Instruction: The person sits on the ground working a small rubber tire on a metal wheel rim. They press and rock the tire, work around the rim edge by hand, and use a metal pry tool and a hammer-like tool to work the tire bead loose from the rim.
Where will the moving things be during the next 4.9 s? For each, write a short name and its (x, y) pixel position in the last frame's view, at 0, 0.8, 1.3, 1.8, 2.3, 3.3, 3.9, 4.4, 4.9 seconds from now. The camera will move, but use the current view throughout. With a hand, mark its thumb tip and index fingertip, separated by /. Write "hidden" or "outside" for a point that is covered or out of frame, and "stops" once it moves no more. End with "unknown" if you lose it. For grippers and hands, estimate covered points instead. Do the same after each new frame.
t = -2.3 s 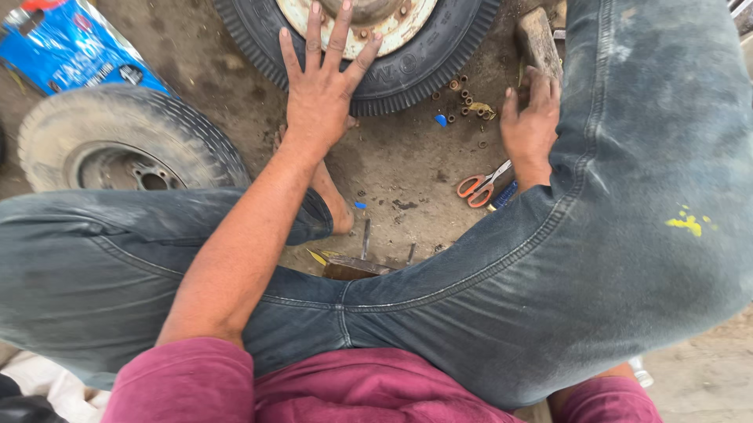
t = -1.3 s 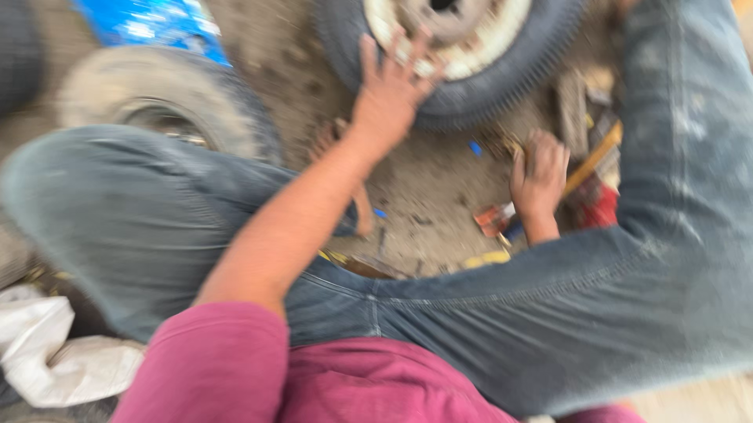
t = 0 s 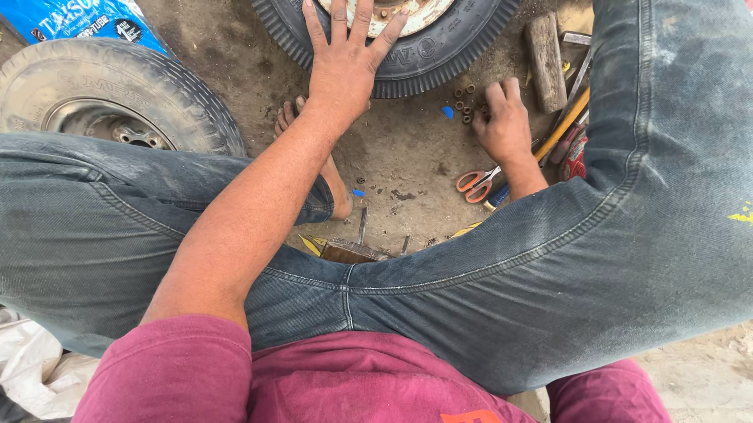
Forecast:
right hand: (481, 113)/(487, 99) (496, 107)/(501, 100) (484, 95)/(486, 88) (496, 105)/(501, 94) (472, 132)/(474, 124) (483, 146)/(494, 146) (478, 106)/(485, 97) (483, 124)/(492, 114) (489, 114)/(485, 117)

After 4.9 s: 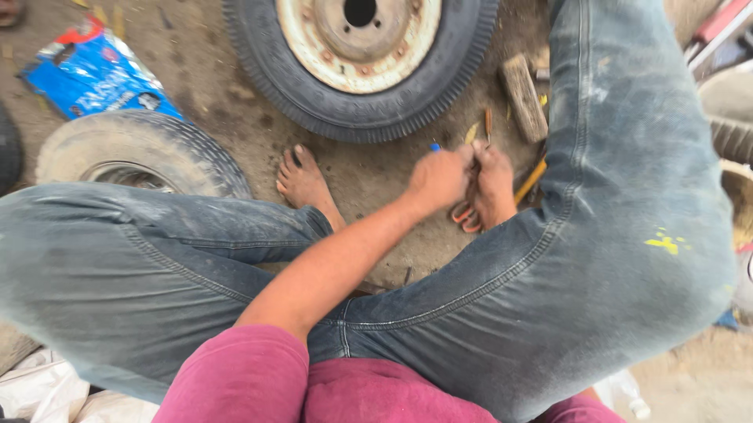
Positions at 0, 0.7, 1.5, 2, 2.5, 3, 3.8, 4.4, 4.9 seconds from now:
handful of rusty metal nuts: hidden hidden (375, 68) (380, 46) hidden hidden hidden (301, 36) (284, 37)
left hand: (464, 168)/(462, 156) (371, 52)/(374, 41) (390, 43)/(393, 43) (402, 47)/(401, 40) (411, 68)/(414, 69) (394, 73)/(417, 71) (410, 66)/(421, 54) outside/(306, 14) outside/(300, 10)
right hand: (480, 146)/(477, 148) (620, 184)/(619, 184) (415, 75)/(416, 65) (436, 44)/(438, 39) (514, 66)/(508, 58) (490, 41)/(482, 35) (466, 51)/(465, 36) outside outside

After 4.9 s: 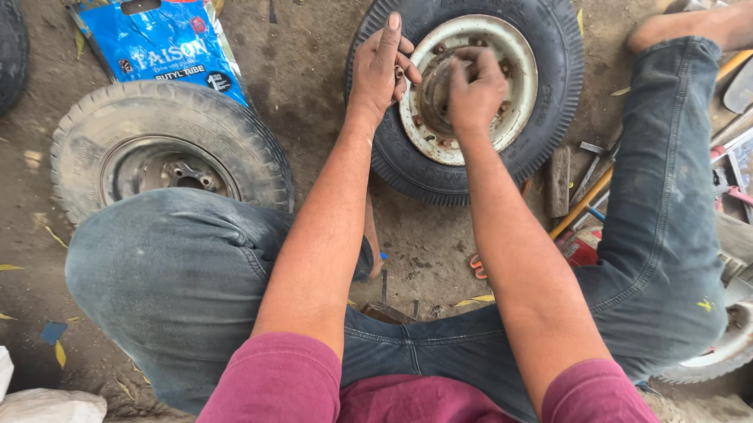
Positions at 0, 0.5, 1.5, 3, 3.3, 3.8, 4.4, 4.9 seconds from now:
handful of rusty metal nuts: (399, 74) (398, 74) (402, 79) (402, 93) (398, 110) (394, 116) (395, 109) (395, 109)
left hand: (389, 23)/(410, 53) (390, 23)/(410, 53) (397, 25)/(408, 56) (388, 39)/(407, 64) (382, 66)/(402, 90) stops
right hand: (456, 56)/(461, 54) (439, 54)/(447, 47) (446, 48)/(454, 50) (472, 106)/(468, 96) (438, 109)/(441, 104) (418, 118)/(424, 113) (428, 98)/(431, 96) (422, 118)/(428, 115)

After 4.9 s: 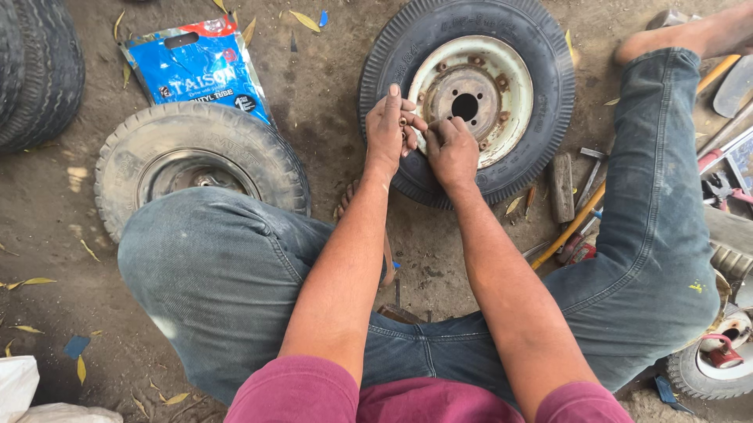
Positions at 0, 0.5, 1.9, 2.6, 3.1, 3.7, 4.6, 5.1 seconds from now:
handful of rusty metal nuts: (404, 123) (401, 126) (404, 130) (454, 117) hidden hidden hidden hidden
left hand: (391, 88)/(412, 107) (390, 86)/(410, 107) (403, 100)/(411, 109) (464, 101)/(470, 97) (486, 82)/(485, 80) (484, 80)/(479, 79) (484, 92)/(479, 79) (483, 91)/(480, 83)
right hand: (429, 132)/(434, 130) (428, 133)/(437, 134) (504, 96)/(503, 88) (496, 91)/(503, 95) (627, 155)/(631, 155) (662, 135)/(670, 133) (655, 140)/(664, 133) (628, 157)/(612, 149)

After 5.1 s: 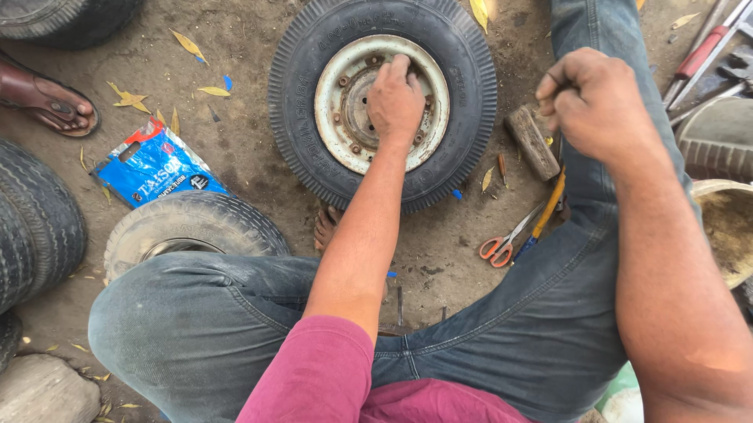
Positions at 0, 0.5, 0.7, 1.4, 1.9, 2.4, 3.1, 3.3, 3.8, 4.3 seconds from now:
left hand: (412, 76)/(405, 69) (389, 85)/(396, 83) (397, 81)/(403, 91) (419, 97)/(417, 93) (428, 104)/(428, 97) (427, 110)/(428, 97) (424, 105)/(426, 95) (435, 93)/(447, 64) (313, 77)/(276, 71) (319, 102)/(273, 105)
right hand: (571, 96)/(549, 95) (486, 124)/(468, 119) (467, 125)/(461, 118) (442, 96)/(447, 92) (555, 89)/(561, 89) (543, 80)/(548, 73) (519, 85)/(522, 75) (461, 109)/(464, 88) (427, 121)/(426, 109) (352, 112)/(351, 107)

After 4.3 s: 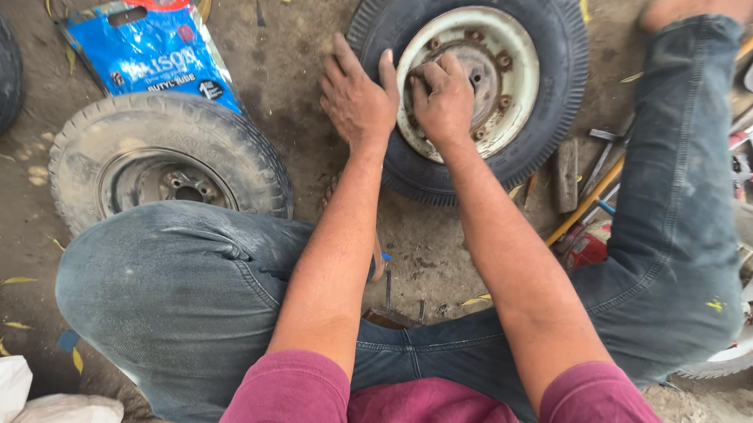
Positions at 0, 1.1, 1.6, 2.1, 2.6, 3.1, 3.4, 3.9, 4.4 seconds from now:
worn wooden block: (566, 175) (566, 175) (566, 175) (566, 175) (655, 230) outside hidden hidden hidden
left hand: (387, 54)/(333, 35) (381, 56)/(331, 36) (380, 56)/(329, 38) (372, 45)/(322, 27) (361, 49)/(311, 29) (354, 41)/(303, 19) (357, 48)/(306, 22) (374, 61)/(322, 31) (381, 55)/(323, 32)
right hand: (415, 79)/(417, 73) (409, 93)/(419, 81) (410, 95)/(427, 81) outside (528, 183)/(545, 176) (709, 287)/outside (587, 181)/(600, 174) (574, 182)/(581, 183) outside

